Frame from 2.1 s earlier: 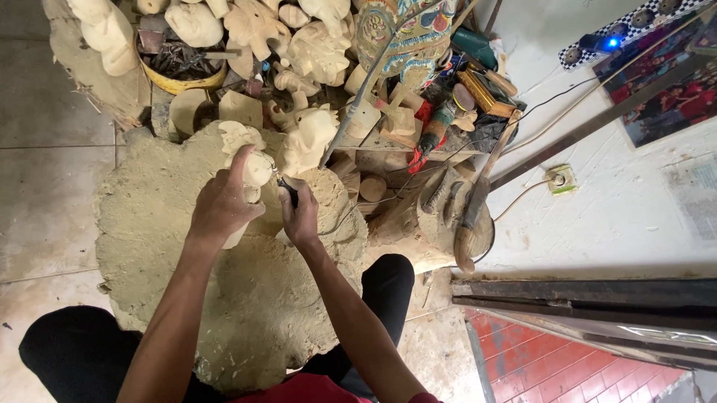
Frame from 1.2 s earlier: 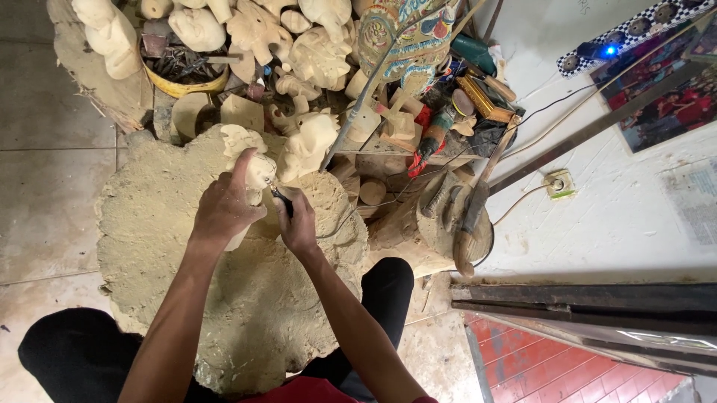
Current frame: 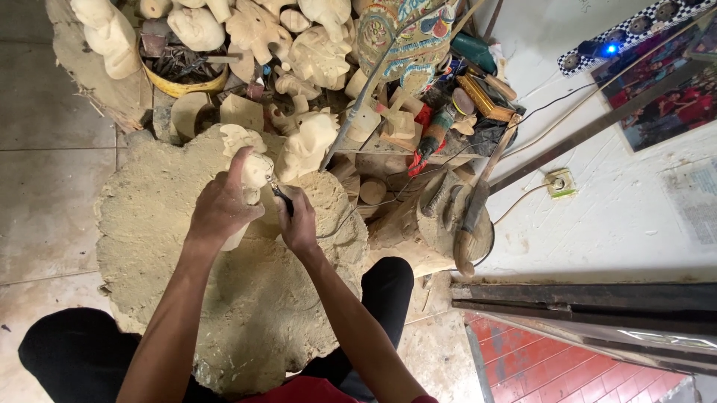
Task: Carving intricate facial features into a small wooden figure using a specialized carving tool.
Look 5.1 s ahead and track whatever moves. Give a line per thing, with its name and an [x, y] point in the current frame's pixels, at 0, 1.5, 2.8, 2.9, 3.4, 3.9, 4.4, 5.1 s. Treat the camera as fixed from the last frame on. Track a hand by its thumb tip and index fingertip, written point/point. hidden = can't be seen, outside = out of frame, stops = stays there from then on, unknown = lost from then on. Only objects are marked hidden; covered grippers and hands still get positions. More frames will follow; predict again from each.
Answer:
black rotary carving tool: [285, 200] [281, 207] [300, 199] [306, 197] [300, 197] [299, 196] [292, 198] [292, 200]
left hand: [259, 210]/[252, 150] [259, 210]/[251, 149] [263, 198]/[238, 143] [269, 193]/[240, 139] [282, 186]/[261, 141] [273, 192]/[262, 150] [274, 194]/[268, 152] [278, 192]/[270, 154]
right hand: [277, 198]/[279, 189] [271, 201]/[271, 192] [291, 196]/[295, 188] [298, 193]/[299, 189] [295, 193]/[298, 185] [294, 191]/[297, 186] [284, 194]/[287, 188] [285, 196]/[287, 189]

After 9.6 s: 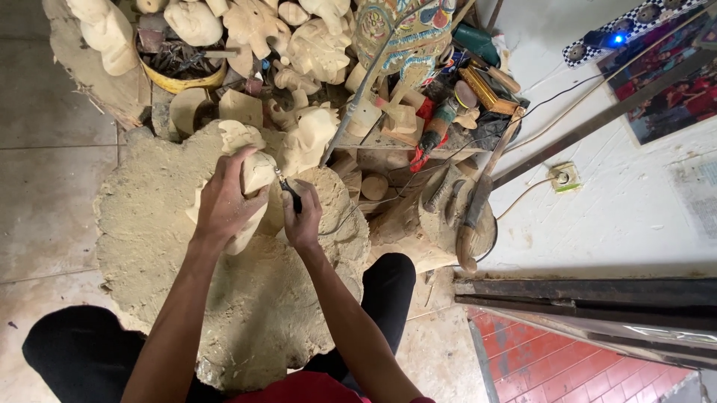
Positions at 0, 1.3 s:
left hand: [264, 193]/[255, 147] [271, 178]/[246, 150]

